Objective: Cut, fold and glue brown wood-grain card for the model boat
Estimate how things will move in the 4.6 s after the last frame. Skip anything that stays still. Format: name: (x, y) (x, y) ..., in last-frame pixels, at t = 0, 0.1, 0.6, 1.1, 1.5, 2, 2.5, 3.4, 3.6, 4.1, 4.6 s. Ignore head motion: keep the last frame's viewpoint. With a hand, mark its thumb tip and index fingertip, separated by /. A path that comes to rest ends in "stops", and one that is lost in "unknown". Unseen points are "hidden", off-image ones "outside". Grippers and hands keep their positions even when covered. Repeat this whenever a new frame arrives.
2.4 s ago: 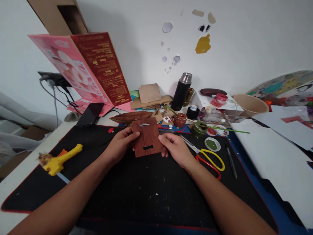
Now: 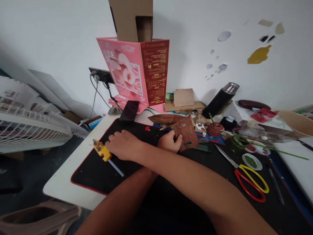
brown wood-grain card with two slots: (186, 134) (187, 134) (187, 135) (205, 147) (179, 186) (162, 151) (162, 151) (156, 149) (154, 147) stops
yellow hot glue gun: (104, 151) (102, 152) (106, 125) (167, 99) (210, 117) (205, 144) (201, 146) (198, 146) (196, 146) (192, 146) (185, 151)
left hand: (181, 137)/(181, 135) (181, 137)/(181, 136) (182, 137)/(181, 138) (201, 153)/(203, 149) (176, 183)/(175, 183) (170, 169)/(166, 166) (167, 165)/(167, 139) (148, 157)/(166, 143) (145, 148)/(166, 143) (146, 155)/(162, 142) (153, 144)/(159, 138)
right hand: (112, 147)/(111, 147) (111, 148)/(110, 147) (110, 138)/(107, 126) (157, 97)/(158, 113) (205, 113)/(195, 122) (200, 144)/(194, 154) (197, 146)/(189, 153) (194, 147)/(187, 154) (192, 149)/(188, 157) (187, 148)/(194, 166) (180, 157)/(190, 168)

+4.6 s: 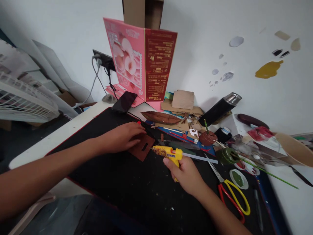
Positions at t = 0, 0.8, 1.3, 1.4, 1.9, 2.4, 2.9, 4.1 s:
yellow hot glue gun: (170, 154) (164, 160) (163, 161) stops
right hand: (163, 159)/(171, 173) (159, 165)/(157, 172) (158, 167)/(155, 170) (158, 167)/(153, 168) (158, 167)/(154, 169) (157, 168)/(154, 170) (158, 169)/(154, 172) (157, 167)/(156, 173)

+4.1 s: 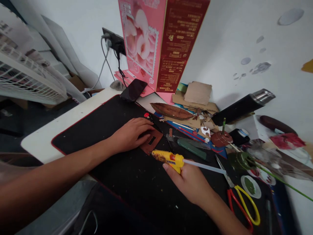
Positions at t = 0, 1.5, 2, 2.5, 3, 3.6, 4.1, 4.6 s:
yellow hot glue gun: (170, 159) (170, 162) (170, 162) (168, 160) (172, 158) (171, 160) (172, 158) (182, 154)
left hand: (150, 135)/(155, 131) (150, 135)/(154, 131) (150, 135)/(155, 131) (150, 135)/(154, 131) (150, 135)/(154, 131) (150, 135)/(155, 131) (150, 135)/(155, 131) (144, 127)/(149, 125)
right hand: (165, 164)/(162, 169) (165, 168)/(161, 169) (164, 167)/(161, 169) (163, 165)/(160, 168) (166, 162)/(165, 170) (166, 165)/(163, 169) (166, 162)/(164, 168) (175, 156)/(173, 168)

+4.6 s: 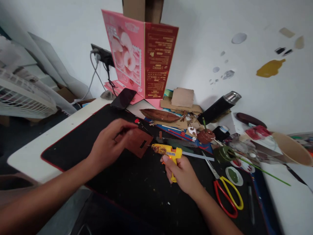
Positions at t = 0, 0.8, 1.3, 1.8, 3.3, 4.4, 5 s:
yellow hot glue gun: (170, 153) (181, 149) (180, 151) hidden (163, 156) stops
left hand: (133, 132)/(137, 129) (182, 197)/(180, 163) (157, 171)/(166, 168) (143, 130)/(144, 131) stops
right hand: (163, 154)/(163, 167) (181, 147)/(167, 160) (178, 152)/(165, 160) unknown

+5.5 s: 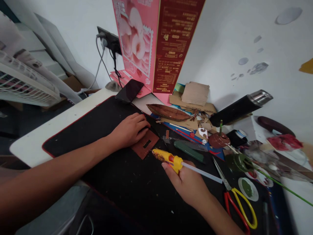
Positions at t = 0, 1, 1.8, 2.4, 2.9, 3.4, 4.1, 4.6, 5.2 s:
yellow hot glue gun: (169, 159) (169, 158) (171, 159) (170, 156) (173, 153) (172, 156) (173, 153) (173, 155) (173, 152)
right hand: (164, 163)/(159, 161) (163, 161)/(159, 159) (165, 162)/(161, 163) (164, 160)/(159, 158) (167, 156)/(162, 155) (166, 159)/(161, 157) (167, 156)/(162, 154) (166, 157)/(161, 156) (167, 155)/(162, 153)

